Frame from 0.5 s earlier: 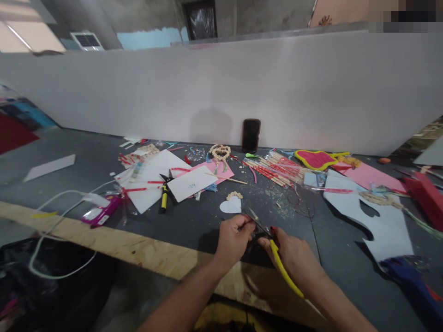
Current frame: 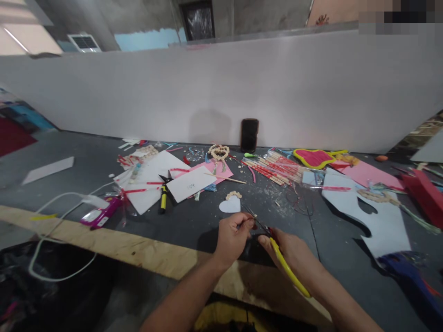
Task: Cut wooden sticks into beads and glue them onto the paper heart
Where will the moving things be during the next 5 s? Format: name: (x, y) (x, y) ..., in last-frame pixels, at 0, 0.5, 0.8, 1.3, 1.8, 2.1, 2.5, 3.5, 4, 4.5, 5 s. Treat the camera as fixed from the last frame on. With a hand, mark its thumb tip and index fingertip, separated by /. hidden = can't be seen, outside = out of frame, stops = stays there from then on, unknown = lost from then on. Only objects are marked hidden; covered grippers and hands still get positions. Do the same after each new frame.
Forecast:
scissors with red and yellow handles: (270, 237) (272, 238) (279, 230) (275, 238) (278, 234) (279, 222) (274, 225) (267, 234) (274, 237) (283, 244) (285, 228)
short wooden stick: (253, 218) (259, 225) (230, 205) hidden hidden hidden (270, 242) hidden hidden hidden (266, 241)
left hand: (252, 220)/(255, 227) (258, 224)/(260, 230) (234, 207)/(236, 211) (262, 226)/(264, 229) (264, 227)/(267, 229) (275, 246)/(275, 250) (275, 245)/(272, 250) (261, 215)/(262, 216) (254, 209)/(254, 210) (249, 206)/(250, 207) (271, 242)/(269, 247)
right hand: (261, 236)/(268, 244) (264, 238)/(269, 243) (275, 237)/(284, 228) (276, 251)/(283, 237) (281, 248)/(284, 235) (284, 233)/(288, 237) (277, 234)/(281, 237) (279, 239)/(281, 237) (281, 244)/(286, 242) (291, 252)/(294, 252) (275, 244)/(287, 240)

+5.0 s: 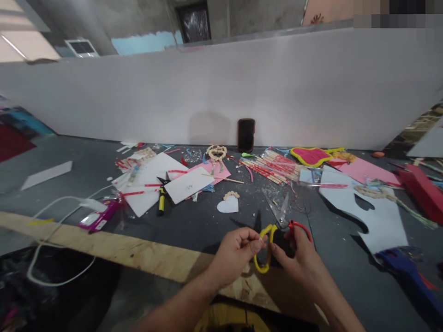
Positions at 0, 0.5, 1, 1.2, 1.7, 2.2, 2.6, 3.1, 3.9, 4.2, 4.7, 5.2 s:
scissors with red and yellow handles: (282, 226) (287, 230) (265, 242) (266, 242) (266, 242) (267, 246) (269, 244) (270, 246) (270, 245) (271, 240) stops
short wooden stick: (262, 239) (255, 229) (249, 229) (249, 230) (248, 231) (249, 230) (252, 230) (251, 236) stops
left hand: (266, 240)/(266, 245) (258, 229)/(259, 231) (253, 227)/(254, 229) (252, 232)/(254, 233) (248, 236)/(256, 237) (247, 234)/(258, 236) (255, 233)/(262, 230) (251, 241)/(260, 245) (255, 236)/(261, 238) (251, 234)/(259, 236) (255, 232)/(260, 236) (250, 238)/(263, 234)
right hand: (272, 242)/(284, 238) (278, 246)/(280, 226) (264, 263)/(266, 245) (267, 261)/(264, 240) (268, 263)/(266, 240) (268, 265)/(268, 243) (270, 264)/(266, 243) (266, 274)/(271, 247) (276, 258)/(271, 241) (271, 254)/(273, 235) (276, 255)/(265, 228) (263, 268)/(265, 227)

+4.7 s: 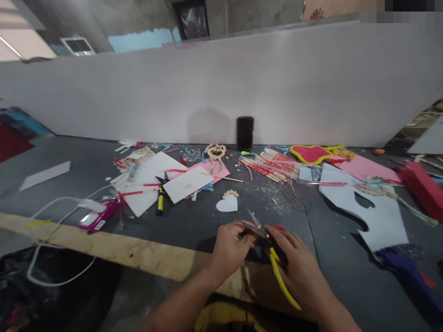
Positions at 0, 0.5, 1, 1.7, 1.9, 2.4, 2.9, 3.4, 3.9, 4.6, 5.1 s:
scissors with red and yellow handles: (269, 243) (270, 241) (270, 245) (269, 242) (269, 241) (267, 242) (267, 244) (272, 238) (280, 235) (271, 240) (278, 238)
short wooden stick: (252, 232) (252, 234) (251, 234) (251, 232) (250, 233) (251, 234) (249, 230) (251, 228) (251, 218) hidden hidden
left hand: (254, 231)/(260, 235) (249, 237)/(263, 234) (254, 237)/(263, 237) (252, 230)/(259, 231) (251, 232)/(260, 236) (253, 235)/(259, 238) (252, 229)/(255, 238) (253, 226)/(257, 232) (246, 229)/(254, 225) (256, 228)/(256, 231) (236, 207)/(237, 210)
right hand: (276, 254)/(265, 227) (263, 267)/(264, 227) (261, 257)/(263, 226) (264, 250)/(263, 226) (263, 261)/(263, 226) (261, 253)/(261, 227) (259, 247)/(260, 241) (265, 245)/(263, 231) (279, 241)/(280, 224) (266, 254)/(270, 227) (282, 248)/(278, 226)

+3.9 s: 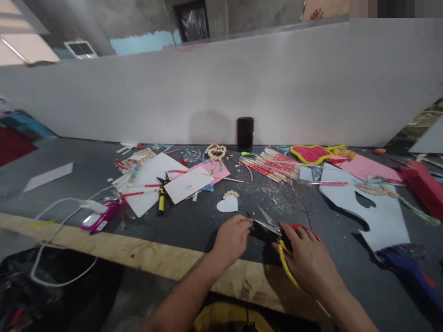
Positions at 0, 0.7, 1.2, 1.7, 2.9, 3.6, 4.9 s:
scissors with red and yellow handles: (280, 235) (271, 240) (278, 238) (289, 234) (270, 243) (265, 246) (268, 249)
short wooden stick: (251, 219) hidden hidden (250, 223) (251, 224) (246, 230) (249, 232)
left hand: (246, 229)/(254, 225) (256, 228)/(256, 231) (235, 207)/(237, 210) (248, 213)/(251, 213) (252, 227)/(250, 227) (253, 231)/(252, 228) (252, 233)/(255, 234)
right hand: (279, 241)/(280, 224) (266, 254)/(270, 227) (281, 248)/(278, 226) (288, 240)/(291, 223) (269, 255)/(268, 232) (262, 254)/(262, 233) (264, 254)/(262, 236)

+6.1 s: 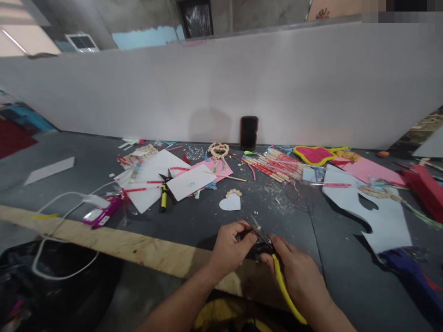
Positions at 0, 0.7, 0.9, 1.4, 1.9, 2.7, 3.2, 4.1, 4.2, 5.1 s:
scissors with red and yellow handles: (272, 249) (269, 248) (271, 249) (271, 246) (270, 248) (278, 241) (296, 240) (269, 245) (269, 246) (268, 250)
short wooden stick: (252, 231) (250, 234) (250, 232) (249, 232) (250, 231) (250, 224) (239, 217) (247, 230) (248, 231) (247, 238)
left hand: (255, 233)/(259, 237) (256, 236)/(260, 241) (255, 233)/(258, 241) (254, 232)/(259, 236) (257, 232)/(260, 238) (254, 222)/(252, 228) (240, 219)/(239, 221) (257, 230)/(256, 233) (257, 230)/(256, 234) (253, 237)/(256, 241)
right hand: (267, 251)/(265, 236) (264, 258)/(264, 235) (265, 253)/(265, 243) (266, 262)/(266, 236) (265, 252)/(267, 244) (272, 248)/(273, 237) (285, 247)/(291, 231) (268, 265)/(264, 234) (266, 265)/(264, 236) (265, 268)/(263, 237)

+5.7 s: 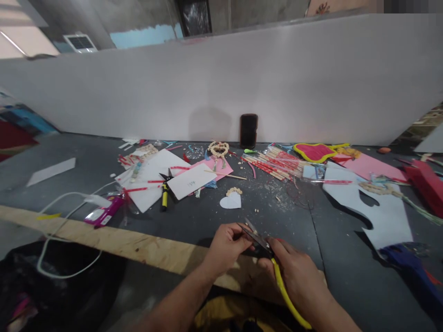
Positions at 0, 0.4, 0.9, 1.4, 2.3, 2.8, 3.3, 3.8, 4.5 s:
scissors with red and yellow handles: (270, 251) (271, 249) (271, 248) (272, 249) (271, 250) (294, 220) (299, 218) stops
left hand: (257, 235)/(257, 241) (252, 231)/(256, 234) (257, 237)/(258, 241) (255, 234)/(258, 236) (258, 230)/(256, 242) (239, 219)/(240, 225) (237, 205)/(234, 205) (233, 202)/(231, 205) (234, 204)/(235, 207)
right hand: (265, 255)/(264, 242) (262, 262)/(264, 239) (265, 263)/(266, 235) (267, 256)/(268, 247) (265, 253)/(269, 250) (300, 228)/(300, 215) (277, 183)/(273, 180) (253, 159)/(255, 154) (252, 150)/(254, 148)

